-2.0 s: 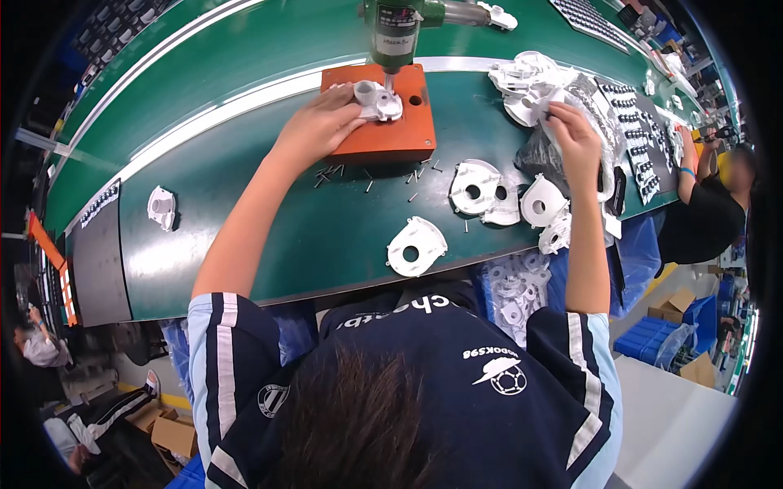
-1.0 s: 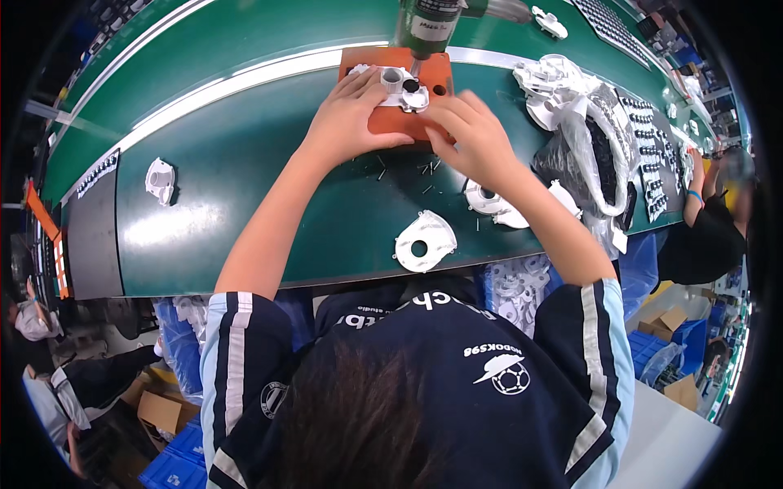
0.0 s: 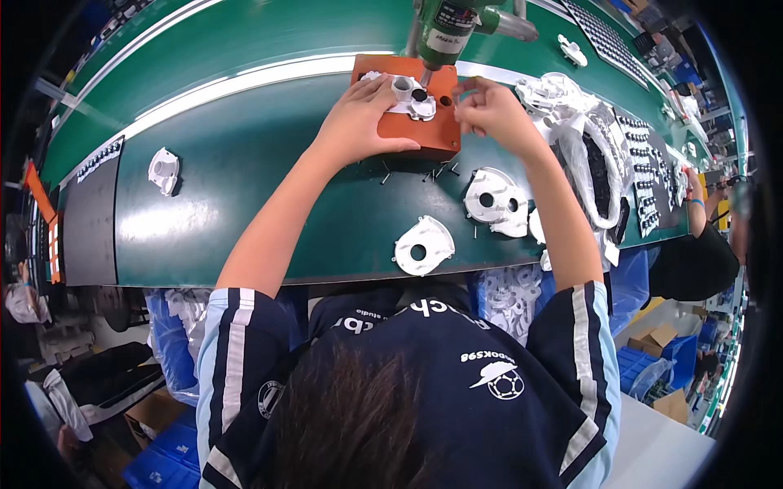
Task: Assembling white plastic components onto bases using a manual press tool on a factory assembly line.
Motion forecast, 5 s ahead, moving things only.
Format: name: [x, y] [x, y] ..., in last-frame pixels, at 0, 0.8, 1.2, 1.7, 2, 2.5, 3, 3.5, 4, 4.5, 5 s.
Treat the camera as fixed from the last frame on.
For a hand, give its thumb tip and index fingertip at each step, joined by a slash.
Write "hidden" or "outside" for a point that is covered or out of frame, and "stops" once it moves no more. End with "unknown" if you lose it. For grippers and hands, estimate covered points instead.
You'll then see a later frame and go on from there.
white plastic housing assembly: [407, 97] [404, 95] [405, 94] [427, 96] [409, 97] [408, 97] [406, 96] [339, 85] [295, 78] [388, 11] [388, 11]
small black round part: [420, 94] [420, 94] [420, 94] [420, 94] [420, 94] [420, 94] [422, 94] [348, 63] hidden hidden hidden
metal press lever: hidden [520, 2] [520, 2] [551, 7] [551, 22] [545, 101] outside hidden hidden hidden hidden
white plastic cover plate: [562, 253] [562, 253] [562, 253] [562, 253] [562, 253] [562, 253] [562, 253] [562, 253] [562, 253] [547, 211] [548, 163]
small metal pin: [455, 103] [417, 86] [428, 89] [428, 89] hidden hidden hidden hidden hidden hidden hidden
left hand: [409, 143]/[400, 75] [411, 145]/[399, 77] [415, 146]/[395, 90] [422, 146]/[403, 85] [417, 146]/[395, 87] [409, 131]/[382, 85] [408, 99]/[408, 65] [332, 84]/[320, 58] [287, 74]/[265, 65] [344, 148]/[331, 131] [414, 250]/[410, 215]
right hand: [457, 113]/[457, 108] [430, 99]/[428, 90] [446, 113]/[440, 90] outside unknown

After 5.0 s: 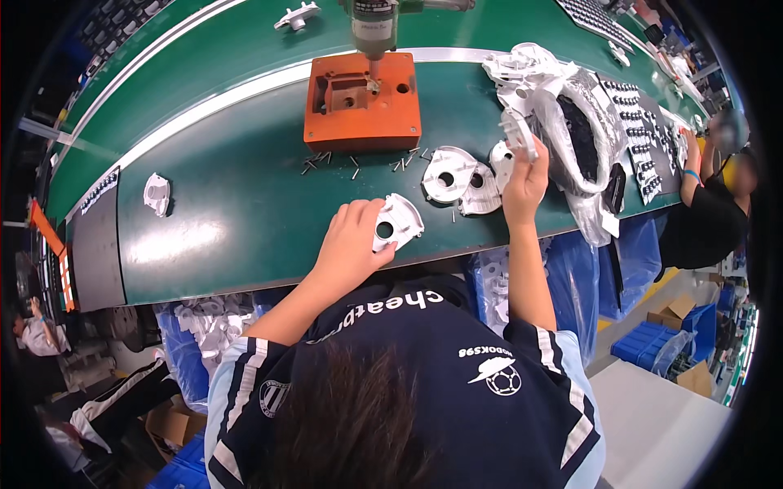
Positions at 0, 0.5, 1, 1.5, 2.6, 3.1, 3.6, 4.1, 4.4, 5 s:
white plastic cover plate: [395, 222] [366, 212] [376, 223] [468, 167] [484, 138] stops
white plastic cover plate: [519, 134] [428, 205] [389, 222] [474, 162] [336, 222] [352, 204] [332, 133] [356, 92] [354, 90] [371, 97]
white plastic housing base: [157, 193] [157, 193] [157, 193] [157, 193] [312, 226] [328, 211] [313, 137] [349, 84] [345, 82] [363, 89]
left hand: [391, 242]/[382, 207] [343, 190]/[361, 205] [363, 189]/[380, 205] [224, 158]/[221, 156] [314, 192]/[324, 199] [307, 189]/[326, 183] [312, 164]/[304, 139] [329, 100]/[333, 96] [328, 102]/[327, 98] [353, 109]/[349, 103]
right hand: [521, 151]/[524, 136] [440, 199]/[427, 167] [397, 212]/[374, 185] [489, 161]/[486, 143] [359, 217]/[341, 179] [360, 196]/[361, 171] [532, 138]/[540, 119] [571, 145]/[574, 143] [571, 145]/[573, 145] [585, 140]/[586, 144]

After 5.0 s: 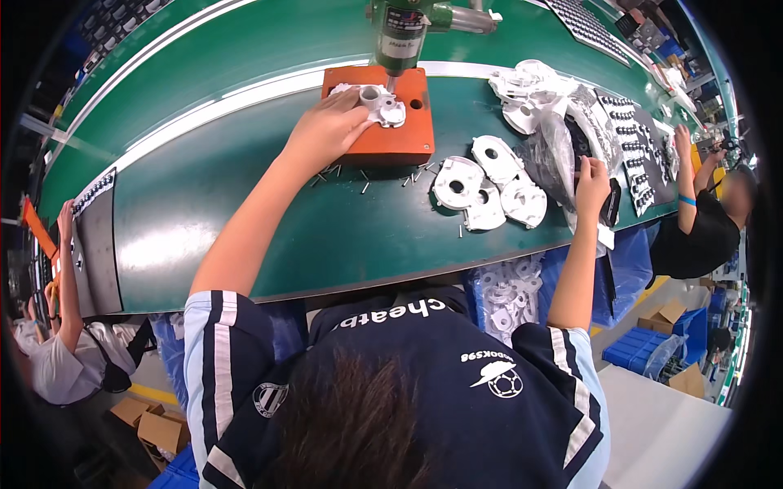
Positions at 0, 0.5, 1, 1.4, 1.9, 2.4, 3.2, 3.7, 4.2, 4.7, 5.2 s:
small black round part: hidden [448, 98] [388, 101] stops
small metal pin: hidden hidden hidden hidden hidden hidden hidden [387, 176] [396, 94] stops
right hand: [583, 156]/[584, 159] [454, 105]/[455, 94] [392, 111]/[391, 97] [400, 120]/[399, 107] [375, 201]/[371, 194] [398, 185]/[398, 180] [409, 191]/[408, 186] [402, 174]/[408, 174] [405, 88]/[407, 93] [394, 91]/[397, 97] [397, 91]/[396, 97]

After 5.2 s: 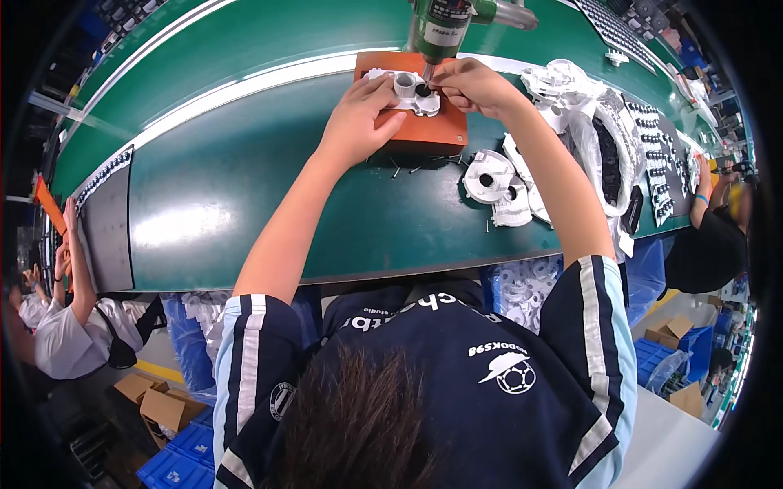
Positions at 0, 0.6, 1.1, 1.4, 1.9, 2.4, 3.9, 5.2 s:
metal press lever: hidden hidden outside outside [531, 70] outside hidden hidden
white plastic cover plate: [421, 104] [422, 104] [422, 105] [408, 97] [416, 107] [343, 57] [334, 13] [334, 13]
white plastic housing base: [409, 93] [410, 93] [409, 94] [394, 85] [404, 97] [345, 47] [333, 11] [333, 11]
small black round part: [422, 89] [422, 89] [422, 89] [422, 89] [422, 89] [345, 31] hidden hidden
left hand: [397, 115]/[391, 101] [400, 115]/[392, 101] [400, 115]/[395, 100] [404, 117]/[398, 104] [399, 108]/[391, 85] [343, 60]/[327, 50] [267, 257]/[257, 246] [229, 335]/[221, 347]
right hand: [431, 80]/[430, 86] [427, 83]/[450, 92] unknown

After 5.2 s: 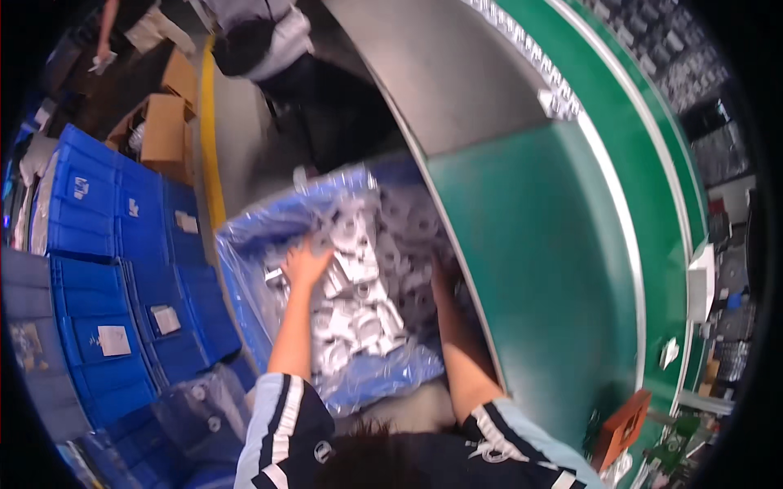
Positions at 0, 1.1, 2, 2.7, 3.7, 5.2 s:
bunch of white plastic housings: [367, 275] [367, 275] [387, 286] [394, 285] [437, 271] [596, 309]
left hand: [333, 251]/[306, 232] [354, 293]/[333, 273] [359, 264]/[334, 264] [373, 274]/[346, 267] [423, 273]/[416, 267] [597, 298]/[581, 251]
right hand: [426, 251]/[447, 248] [430, 267]/[445, 266] [436, 269]/[456, 266] [440, 273]/[448, 268] [454, 277]/[446, 281] [631, 283]/[612, 258]

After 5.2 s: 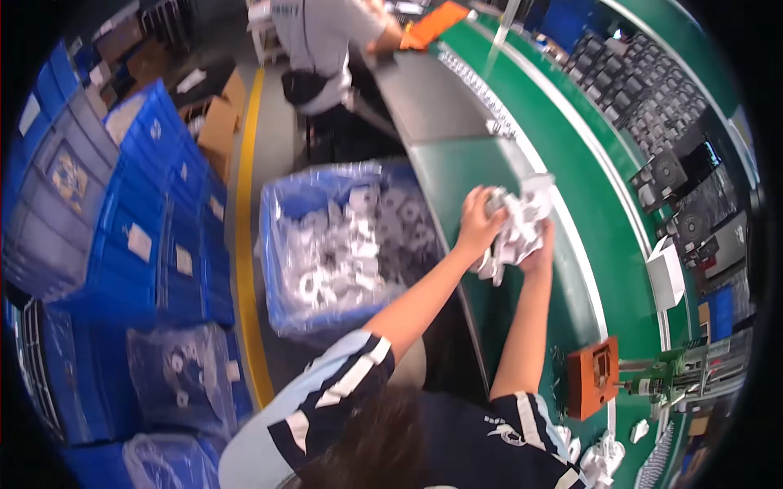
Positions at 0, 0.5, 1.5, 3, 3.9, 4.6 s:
bunch of white plastic housings: [514, 229] [530, 244] [509, 237] stops
left hand: [504, 210]/[490, 188] [492, 213]/[495, 196] [359, 287]/[343, 286] [368, 269]/[354, 272] [357, 274]/[350, 275] [365, 276]/[360, 288]
right hand: [545, 218]/[527, 206] [571, 243]/[577, 244] [379, 277]/[387, 281] [399, 272]/[391, 286] [391, 293]/[395, 303] [390, 290]/[391, 295]

